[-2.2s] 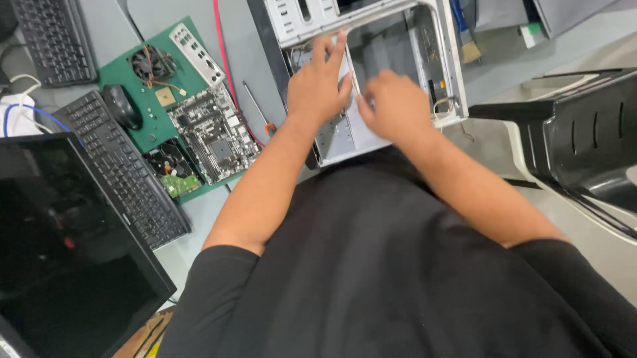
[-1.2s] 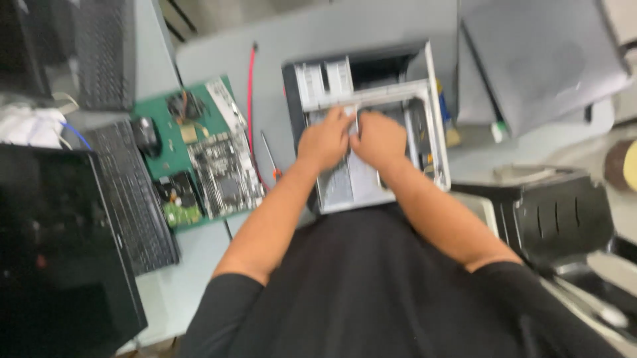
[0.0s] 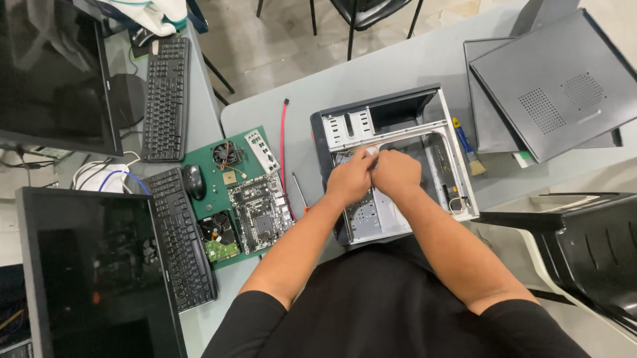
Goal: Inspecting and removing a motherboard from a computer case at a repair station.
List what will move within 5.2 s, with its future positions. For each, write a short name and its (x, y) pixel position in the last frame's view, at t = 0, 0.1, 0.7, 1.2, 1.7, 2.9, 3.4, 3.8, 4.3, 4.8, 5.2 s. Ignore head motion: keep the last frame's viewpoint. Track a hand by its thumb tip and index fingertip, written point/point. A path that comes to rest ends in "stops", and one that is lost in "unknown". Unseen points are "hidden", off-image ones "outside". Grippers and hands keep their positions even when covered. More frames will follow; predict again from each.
thin front-panel wire bundle: (457, 205) (457, 205) (457, 205) (457, 205) (457, 205) (379, 186) (428, 216) (399, 201) (387, 191) (394, 200) (391, 201)
left hand: (367, 171)/(379, 157) (369, 170)/(378, 159) (376, 175)/(379, 168) (365, 161)/(378, 170) (362, 170)/(377, 177) (367, 186)/(379, 185) (365, 217)/(359, 221) (367, 214)/(358, 220) (382, 202)/(382, 188) (387, 210)/(388, 199) (384, 208)/(385, 201)
right hand: (380, 170)/(386, 170) (381, 167)/(385, 170) (384, 177)/(388, 173) (384, 179)/(383, 174) (385, 173)/(380, 176) (382, 179)/(379, 176) (439, 167)/(433, 171) (395, 204)/(393, 199) (391, 202)/(397, 203) (398, 206)/(397, 202) (402, 205)/(401, 201)

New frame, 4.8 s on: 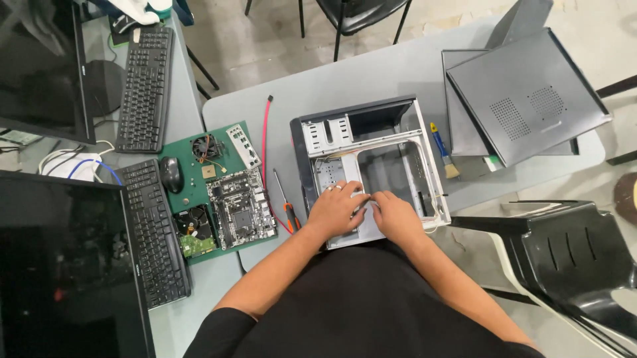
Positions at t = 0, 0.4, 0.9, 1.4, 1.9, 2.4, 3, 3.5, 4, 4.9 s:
thin front-panel wire bundle: (370, 200) (368, 201) (376, 202) (377, 205) (379, 208) (384, 216) (389, 217) (386, 212) (384, 209) (387, 223)
left hand: (363, 210)/(365, 199) (361, 208)/(362, 201) (360, 208)/(363, 204) (363, 212)/(369, 206) (362, 211)/(372, 205) (362, 211)/(374, 204) (362, 210)/(376, 206) (363, 210)/(377, 204) (367, 209)/(375, 207) (377, 194)/(367, 202)
right hand: (375, 207)/(373, 203) (378, 206)/(378, 202) (384, 203)/(387, 202) (382, 208)/(384, 205) (375, 229)/(373, 209) (377, 245)/(385, 220) (373, 237)/(384, 211) (373, 238)/(384, 211) (371, 236)/(381, 215) (389, 217)/(389, 221)

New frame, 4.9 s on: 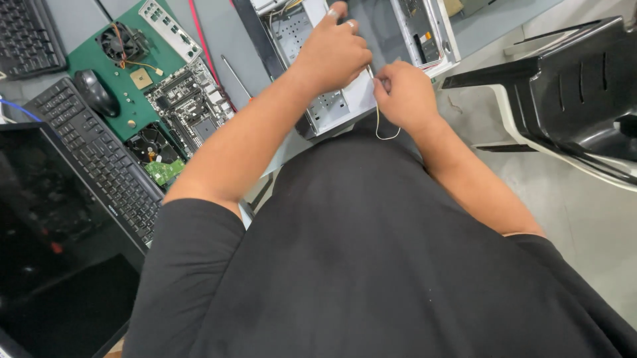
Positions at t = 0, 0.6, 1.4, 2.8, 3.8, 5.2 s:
thin front-panel wire bundle: (376, 89) (377, 89) (377, 92) (375, 82) (381, 81) (395, 84)
left hand: (359, 52)/(348, 68) (358, 61)/(350, 67) (364, 93)/(374, 75) (362, 94)/(365, 89) (356, 92)/(369, 77) (371, 109)/(381, 91)
right hand: (378, 82)/(378, 87) (375, 84)/(381, 88) (371, 94)/(384, 91) (382, 89)/(388, 92) (384, 91)/(393, 85) (402, 86)/(404, 86)

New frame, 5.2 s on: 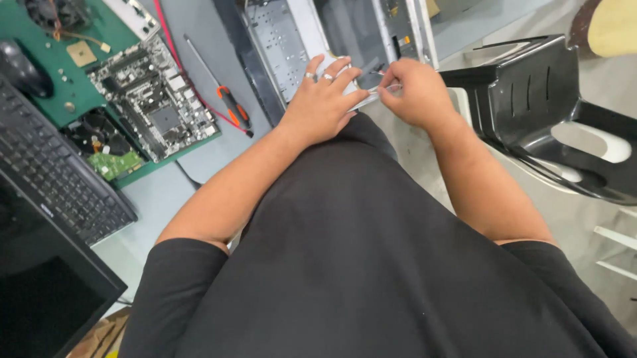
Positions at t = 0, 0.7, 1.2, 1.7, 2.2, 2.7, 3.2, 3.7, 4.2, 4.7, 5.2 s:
thin front-panel wire bundle: (376, 87) (379, 83) (382, 81) (389, 77) (405, 76) (400, 72) (399, 70) (394, 75) (392, 72) (390, 70) (380, 68)
left hand: (351, 112)/(362, 94) (348, 115)/(361, 93) (348, 117)/(360, 97) (356, 117)/(358, 101) (391, 91)/(387, 87) (395, 94)/(396, 89) (395, 97)/(396, 91) (389, 100)/(397, 87) (350, 94)/(350, 92) (365, 92)/(355, 95) (367, 86)/(352, 100)
right hand: (382, 90)/(384, 90) (397, 83)/(398, 79) (405, 81)/(410, 77) (414, 81)/(417, 78) (426, 76)/(422, 71) (419, 79)/(419, 77) (428, 71)/(424, 76) (420, 68)/(418, 73) (428, 69)/(423, 68) (413, 78)/(417, 76) (397, 79)/(407, 82)

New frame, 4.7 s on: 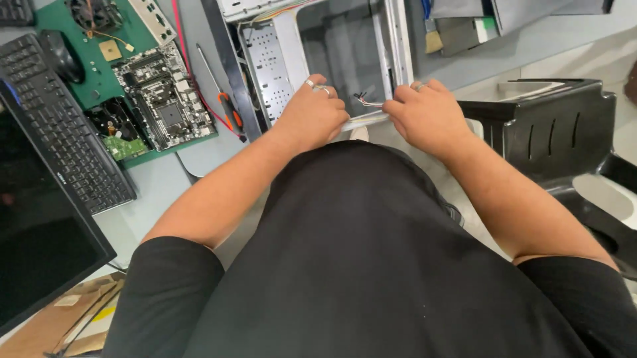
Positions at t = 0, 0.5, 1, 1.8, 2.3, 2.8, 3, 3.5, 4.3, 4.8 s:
thin front-panel wire bundle: (370, 103) (362, 100) (360, 105) (365, 108) (363, 108) (365, 107) (365, 111) (369, 107) (370, 103) (394, 108)
left hand: (343, 121)/(335, 122) (346, 116)/(331, 127) (350, 120)/(347, 118) (355, 126)/(347, 118) (355, 125)/(352, 123) (354, 125)/(354, 122) (356, 123)/(353, 122) (339, 126)/(336, 124) (358, 125)/(355, 122) (371, 115)/(363, 123)
right hand: (392, 114)/(397, 113) (379, 113)/(388, 117) (375, 114)/(372, 112) (376, 115)/(372, 114) (381, 116)/(381, 117) (382, 116)/(385, 117) (383, 114)/(384, 117) (388, 119)/(393, 115) (388, 112)/(392, 113) (418, 100)/(419, 102)

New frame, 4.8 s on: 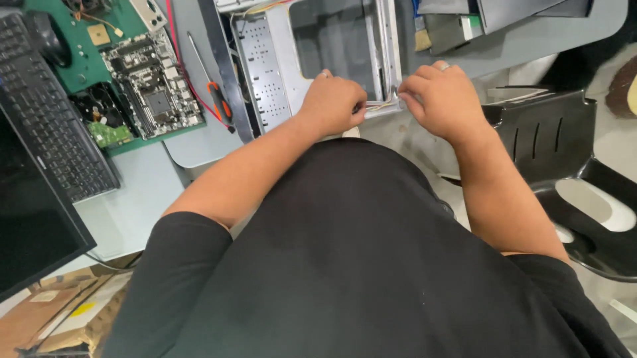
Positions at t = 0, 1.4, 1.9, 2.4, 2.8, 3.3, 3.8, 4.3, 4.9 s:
left hand: (358, 108)/(351, 115) (384, 99)/(386, 96) (374, 111)/(369, 101) (368, 108)/(366, 115) (372, 111)/(368, 117) (372, 118)/(369, 120) (379, 117)/(374, 120) (371, 116)/(367, 120) (361, 118)/(368, 123)
right hand: (404, 94)/(405, 96) (436, 96)/(426, 101) (389, 110)/(391, 108) (387, 107)/(390, 109) (393, 110)/(389, 113) (393, 112)/(386, 116) (394, 112)/(391, 116) (395, 112)/(389, 113) (387, 116)/(392, 114)

